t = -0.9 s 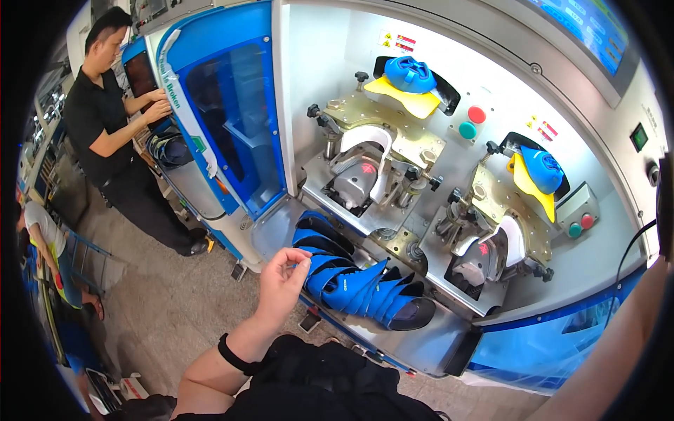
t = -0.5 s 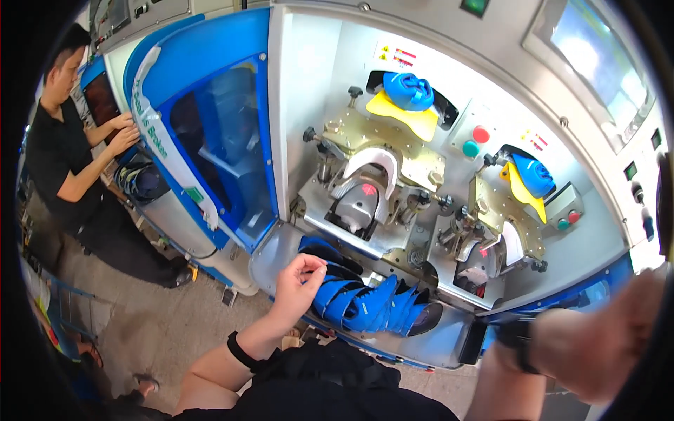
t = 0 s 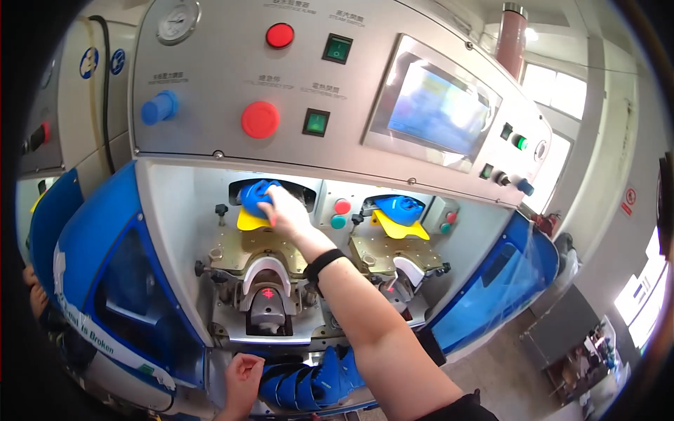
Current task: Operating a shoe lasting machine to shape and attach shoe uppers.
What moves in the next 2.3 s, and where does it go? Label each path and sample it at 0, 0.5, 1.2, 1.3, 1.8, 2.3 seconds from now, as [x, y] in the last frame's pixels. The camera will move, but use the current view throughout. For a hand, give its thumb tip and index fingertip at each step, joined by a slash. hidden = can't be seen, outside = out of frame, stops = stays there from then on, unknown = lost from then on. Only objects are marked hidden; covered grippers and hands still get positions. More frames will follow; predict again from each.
blue shoe upper: [258, 197] [274, 324] [267, 308] stops
left hand: [263, 361]/[260, 360] [267, 346]/[278, 340] [257, 328]/[267, 334] [258, 327]/[268, 334] [257, 326]/[265, 332] [248, 328]/[260, 333]
right hand: [261, 206]/[270, 197] [279, 361]/[283, 352] [262, 336]/[264, 313] [262, 335]/[264, 312] [259, 335]/[264, 309] [255, 331]/[262, 307]

